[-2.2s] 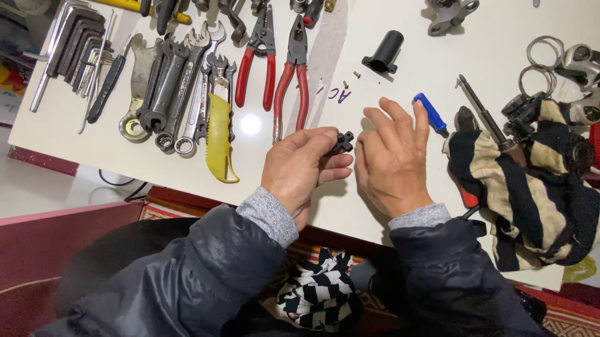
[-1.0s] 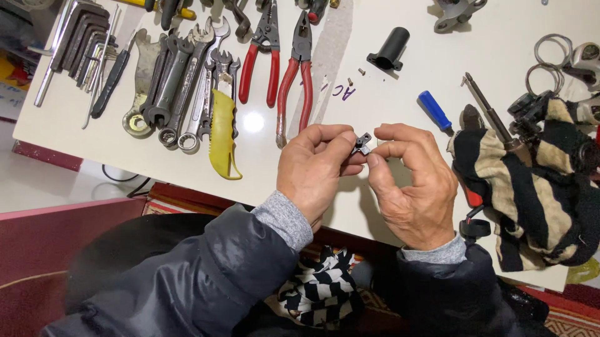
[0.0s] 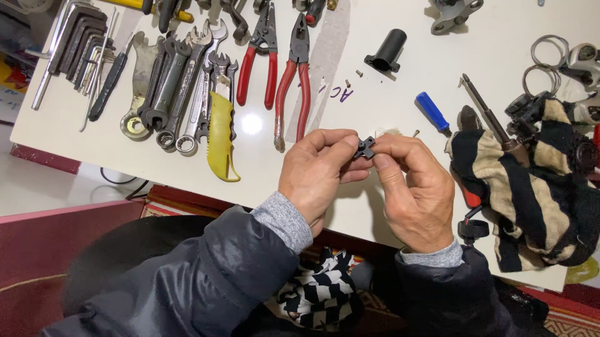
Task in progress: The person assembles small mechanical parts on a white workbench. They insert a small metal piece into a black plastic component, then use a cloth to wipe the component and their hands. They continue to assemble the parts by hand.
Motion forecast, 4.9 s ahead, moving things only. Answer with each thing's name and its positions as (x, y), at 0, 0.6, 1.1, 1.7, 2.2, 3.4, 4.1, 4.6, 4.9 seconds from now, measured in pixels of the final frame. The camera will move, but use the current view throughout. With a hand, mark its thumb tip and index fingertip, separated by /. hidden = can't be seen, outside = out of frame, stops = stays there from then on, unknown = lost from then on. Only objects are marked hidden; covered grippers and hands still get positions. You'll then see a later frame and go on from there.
small black plastic cross-shaped component: (366, 148) (368, 149) (371, 146) (377, 145) (378, 144) (401, 158) (402, 151) (408, 154) (409, 155)
left hand: (354, 136)/(356, 135) (358, 145)/(355, 142) (364, 144)/(358, 136) (369, 140)/(364, 133) (370, 140)/(367, 134) (396, 150)/(392, 145) (398, 148)/(393, 143) (400, 152)/(390, 147) (400, 156)/(390, 150)
right hand: (382, 151)/(376, 151) (435, 152)/(433, 145) (433, 165)/(435, 160) (407, 145)/(405, 141) (410, 144)/(411, 146) (410, 166)/(411, 158) (416, 157)/(414, 153) (423, 156)/(422, 148) (426, 159)/(424, 149)

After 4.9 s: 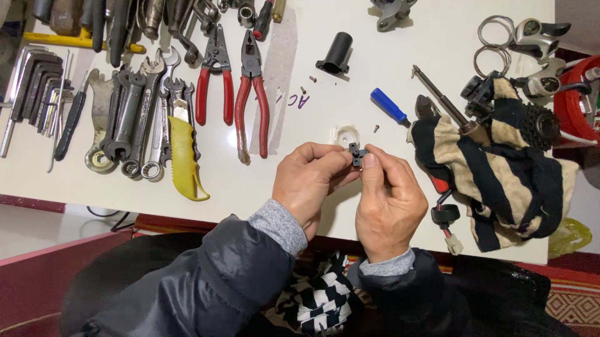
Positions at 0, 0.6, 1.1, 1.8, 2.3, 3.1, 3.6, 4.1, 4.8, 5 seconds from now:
small black plastic cross-shaped component: (357, 154) (357, 153) (362, 155) (365, 157) (364, 159) (361, 151) (352, 142) (353, 152) (353, 144) (355, 147)
left hand: (349, 157)/(343, 151) (349, 162)/(343, 159) (357, 157)/(348, 151) (357, 159)/(357, 144) (359, 164)/(359, 149) (356, 159)/(356, 140) (341, 150)/(342, 133) (345, 160)/(344, 143) stops
right hand: (370, 156)/(369, 146) (360, 161)/(367, 139) (373, 157)/(361, 140) (376, 156)/(364, 139) (379, 154)/(366, 141) (386, 153)/(380, 142) (333, 174)/(346, 166) (338, 178)/(339, 174) (357, 177)/(358, 175) (365, 170)/(366, 169)

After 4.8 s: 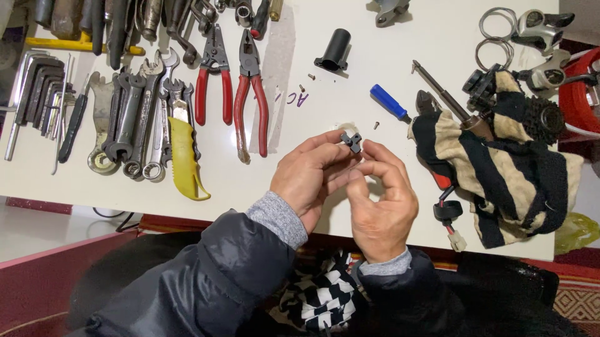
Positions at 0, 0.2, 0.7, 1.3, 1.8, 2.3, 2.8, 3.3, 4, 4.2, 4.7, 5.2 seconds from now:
small black plastic cross-shaped component: (352, 141) (353, 145) (354, 148) (357, 149) (357, 158) (338, 146) (334, 144) (331, 141) (327, 139) (328, 139) (332, 140) (340, 143)
left hand: (345, 151)/(344, 134) (345, 154)/(345, 137) (347, 156)/(347, 140) (350, 158)/(349, 141) (348, 165)/(347, 149) (330, 156)/(330, 140) (324, 153)/(325, 137) (323, 150)/(322, 135) (320, 149)/(318, 133) (320, 148)/(319, 132) (324, 149)/(324, 133) (332, 152)/(330, 136)
right hand: (356, 175)/(356, 173) (363, 167)/(364, 166) (364, 161)/(366, 159) (365, 160)/(369, 157) (366, 162)/(373, 140) (378, 160)/(379, 152) (346, 152)/(356, 153) (347, 149)/(351, 152) (347, 152)/(351, 156) (348, 153)/(352, 157) (361, 151)/(366, 154) (344, 152)/(351, 156)

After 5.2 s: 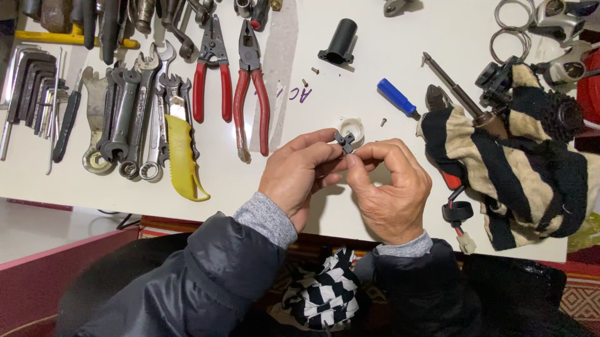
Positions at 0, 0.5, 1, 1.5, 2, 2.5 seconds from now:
small black plastic cross-shaped component: (345, 142) (350, 143) (357, 148) (354, 150) stops
left hand: (337, 152)/(335, 135) (339, 150)/(339, 136) (350, 154)/(349, 140) stops
right hand: (350, 153)/(357, 157) (355, 149)/(360, 152) (358, 157)/(369, 144) (352, 159)/(344, 135) (349, 165)/(348, 139) (348, 168)/(352, 143)

